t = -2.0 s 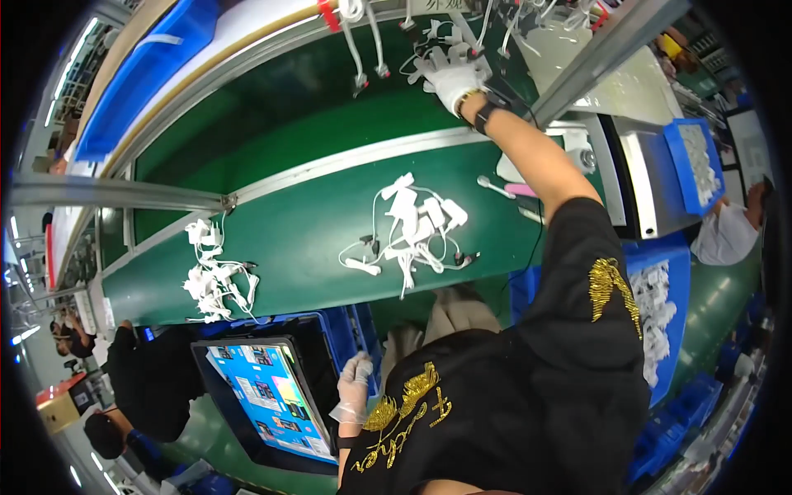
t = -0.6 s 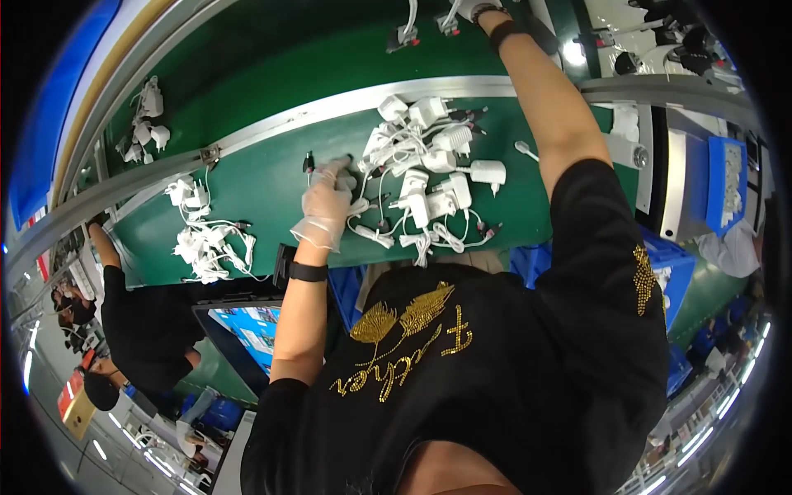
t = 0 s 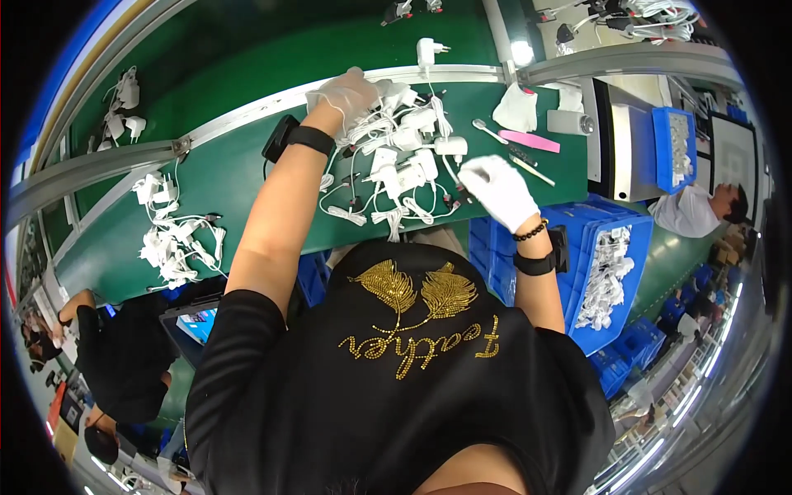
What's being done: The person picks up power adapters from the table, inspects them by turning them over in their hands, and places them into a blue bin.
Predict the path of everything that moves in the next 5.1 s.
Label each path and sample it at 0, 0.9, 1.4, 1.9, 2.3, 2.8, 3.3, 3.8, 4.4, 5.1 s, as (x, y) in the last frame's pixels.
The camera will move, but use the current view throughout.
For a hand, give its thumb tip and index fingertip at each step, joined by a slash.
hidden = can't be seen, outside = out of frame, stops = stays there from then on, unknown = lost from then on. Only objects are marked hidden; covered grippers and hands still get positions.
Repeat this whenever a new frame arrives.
white power adapter: (377, 92) (348, 104) (354, 111) (477, 191) (489, 229) (490, 212) (558, 199) (615, 235) (641, 261) hidden
white power adapter: (427, 52) (500, 85) (514, 150) (535, 199) (548, 220) (528, 206) (581, 178) (624, 206) (656, 248) hidden
left hand: (385, 82)/(359, 77) (380, 118)/(345, 74) (371, 125)/(312, 76) (508, 234)/(488, 135) (517, 256)/(511, 196) (460, 190)/(525, 194) (551, 247)/(537, 158) (526, 282)/(532, 221) (536, 238)/(548, 230) (588, 258)/(602, 250)
right hand: (461, 177)/(465, 165) (505, 110)/(495, 67) (519, 194)/(519, 125) (528, 244)/(555, 159) (529, 252)/(559, 194) (523, 236)/(556, 176) (605, 211)/(573, 161) (620, 220)/(612, 218) (654, 258)/(657, 245) (657, 316)/(668, 312)

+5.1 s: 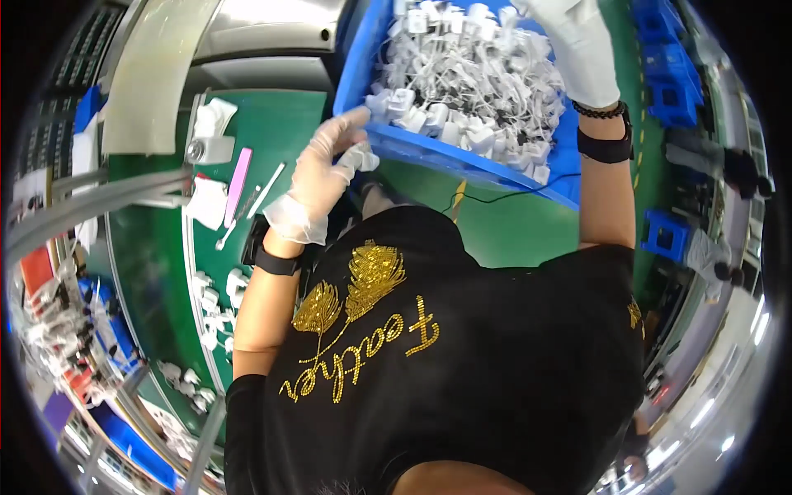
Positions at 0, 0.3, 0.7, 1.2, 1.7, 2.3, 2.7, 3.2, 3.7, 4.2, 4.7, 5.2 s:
white power adapter: (211, 330) (211, 330) (211, 330) (200, 344) (226, 394) (214, 395) (214, 394) (214, 378) (218, 361) (214, 376) stops
white power adapter: (209, 300) (209, 300) (209, 300) (209, 300) (215, 315) (191, 336) (204, 374) (210, 352) (203, 361) (196, 366) (194, 370) (197, 360)
left hand: (361, 154)/(363, 116) (319, 224)/(313, 201) (227, 338)/(215, 336) (207, 341)/(194, 337) (223, 397)/(210, 387) (221, 397)/(202, 386) (232, 387)/(200, 383) (236, 368)/(198, 369) (233, 338)/(186, 371) (222, 350)/(183, 390) (225, 346)/(180, 382) (224, 354)/(193, 373)
right hand: (538, 17)/outside (474, 110)/(447, 90) (276, 129)/(264, 116) (193, 274)/(184, 268) (207, 315)/(205, 296) (211, 331)/(199, 333) (224, 378)/(186, 351) (239, 353)/(188, 334) (222, 378)/(171, 343) (207, 380)/(209, 372) (201, 370)/(184, 353) (196, 342)/(186, 332)

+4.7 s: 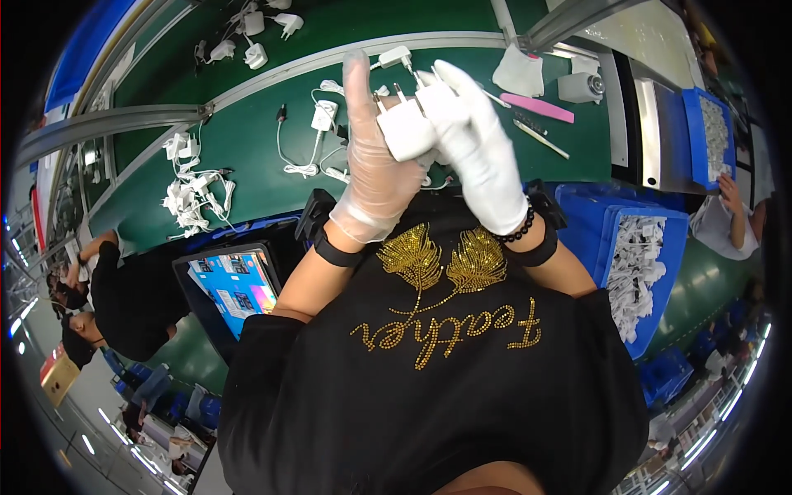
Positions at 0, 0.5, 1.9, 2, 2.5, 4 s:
white power adapter: (406, 130) (384, 128) (409, 154) (413, 158) (367, 102) (482, 109)
white power adapter: (441, 105) (431, 101) (447, 124) (443, 132) (430, 88) (496, 92)
left hand: (441, 142)/(361, 59) (432, 143)/(382, 85) (441, 164)/(404, 113) (432, 158)/(407, 118) (402, 109)/(396, 67) (353, 58)/(348, 40)
right hand: (438, 117)/(439, 75) (452, 98)/(449, 73) (464, 112)/(446, 83) (455, 124)/(440, 90) (436, 109)/(452, 58) (515, 105)/(481, 89)

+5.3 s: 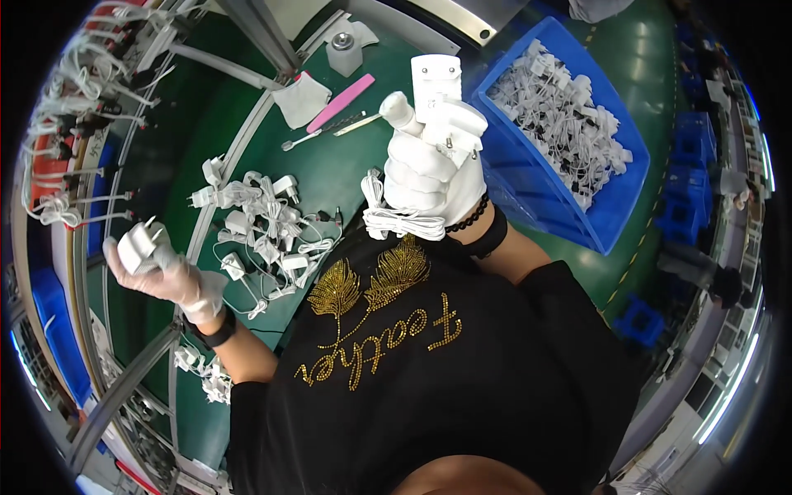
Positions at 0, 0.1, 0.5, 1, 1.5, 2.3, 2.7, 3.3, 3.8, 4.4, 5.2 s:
white power adapter: (455, 125) (466, 119) (621, 110) hidden hidden hidden hidden hidden hidden hidden hidden
white power adapter: (436, 79) (455, 75) hidden hidden hidden hidden hidden hidden hidden hidden hidden
white power adapter: (140, 247) (145, 231) (226, 153) (211, 200) (196, 286) (209, 281) (231, 282) (223, 277) (237, 267) (259, 165) (283, 158)
white power adapter: hidden hidden hidden hidden (218, 161) (195, 192) (238, 252) (249, 237) (255, 215) (260, 139) (254, 138)
white power adapter: hidden hidden hidden hidden (201, 181) (201, 181) (201, 181) (201, 181) (201, 181) (171, 214) (129, 272)
left hand: (156, 229)/(121, 231) (150, 229)/(124, 211) (215, 165)/(207, 126) (191, 199)/(207, 172) (204, 299)/(174, 274) (239, 287)/(187, 271) (260, 283)/(210, 274) (227, 284)/(206, 253) (197, 265)/(212, 244) (215, 154)/(192, 151) (130, 277)/(118, 241)
right hand: (444, 99)/(383, 98) (462, 87)/(405, 85) (618, 116)/(601, 66) (567, 163)/(560, 149) (241, 153)/(238, 127) (202, 183)/(193, 163) (263, 276)/(225, 221) (271, 255)/(240, 194) (270, 239)/(250, 188) (269, 113)/(232, 132) (265, 137)/(225, 163)

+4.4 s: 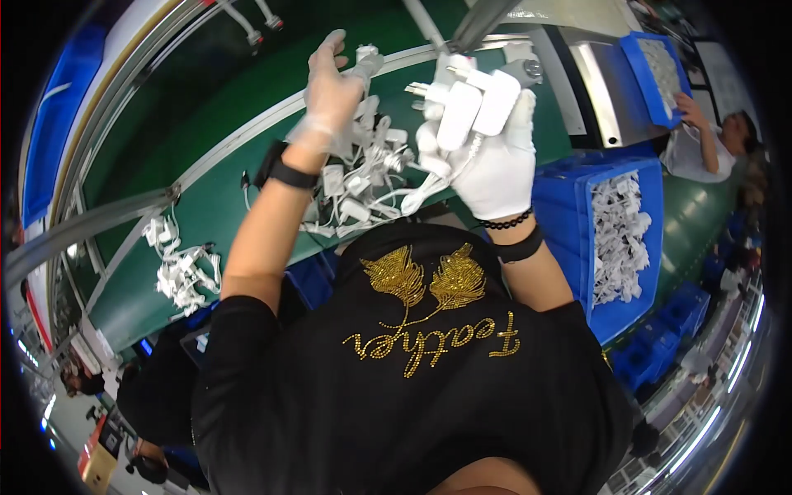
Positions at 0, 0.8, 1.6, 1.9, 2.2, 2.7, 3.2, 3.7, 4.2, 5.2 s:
white power adapter: (459, 115) (482, 129) (542, 67) (622, 139) hidden hidden hidden hidden hidden hidden
white power adapter: (496, 103) (488, 95) (590, 100) (653, 152) hidden hidden hidden hidden hidden hidden
white power adapter: (300, 76) (215, 95) (279, 101) (215, 93) (135, 80) (259, 105) (298, 154) (303, 177) (323, 168) (336, 184)
white power adapter: (332, 95) (332, 95) (332, 95) (332, 95) (332, 95) (332, 95) (332, 95) (337, 73) (416, 129) (425, 165)
left hand: (374, 60)/(343, 37) (238, 98)/(240, 48) (308, 102)/(286, 79) (284, 94)/(248, 53) (177, 87)/(140, 43) (282, 116)/(244, 70) (239, 168)/(281, 129) (322, 197)/(277, 148) (365, 188)/(315, 136) (354, 193)/(336, 145)
right hand: (522, 94)/(450, 65) (481, 99)/(424, 83) (590, 94)/(571, 28) (643, 182)/(641, 119) (706, 277)/(725, 231) (602, 241)/(608, 218) (352, 68)/(360, 52) (322, 78)/(325, 59) (402, 157)/(414, 101) (408, 209)/(402, 146)

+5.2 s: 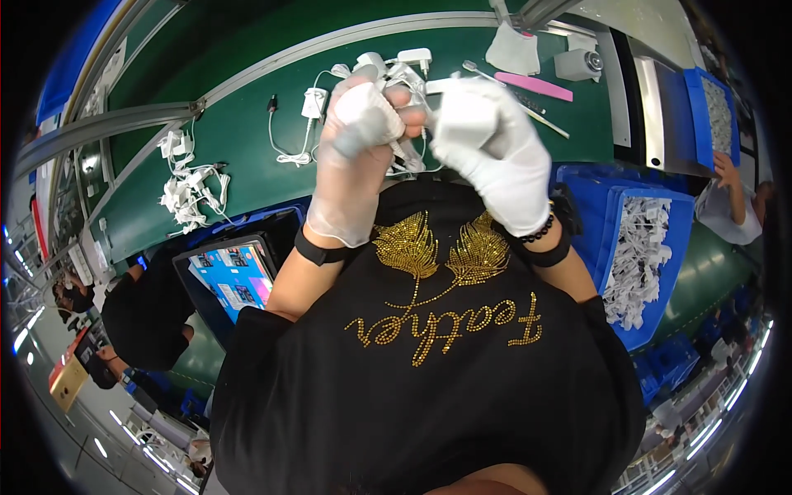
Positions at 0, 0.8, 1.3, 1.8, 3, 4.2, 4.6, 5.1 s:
white power adapter: (368, 111) (496, 57) (513, 78) outside hidden hidden hidden hidden
white power adapter: (467, 115) (513, 32) (513, 40) outside hidden hidden hidden hidden
white power adapter: (370, 64) (370, 64) (340, 30) (315, 47) (304, 8) (373, 80) (410, 86) (430, 106)
white power adapter: (415, 57) (415, 57) (415, 57) (415, 57) (415, 57) (423, 84) (465, 100) (471, 128)
left hand: (384, 118)/(377, 70) (367, 72)/(342, 47) (361, 40)/(331, 11) (337, 61)/(305, 33) (312, 9)/outside (366, 85)/(367, 50) (449, 130)/(400, 38) (459, 148)/(431, 57)
right hand: (439, 153)/(448, 85) (552, 36)/(466, 15) (546, 42)/(465, 23) (544, 11)/outside (616, 253)/(619, 231) (427, 99)/(408, 77) (466, 154)/(482, 80) (473, 165)/(482, 83)

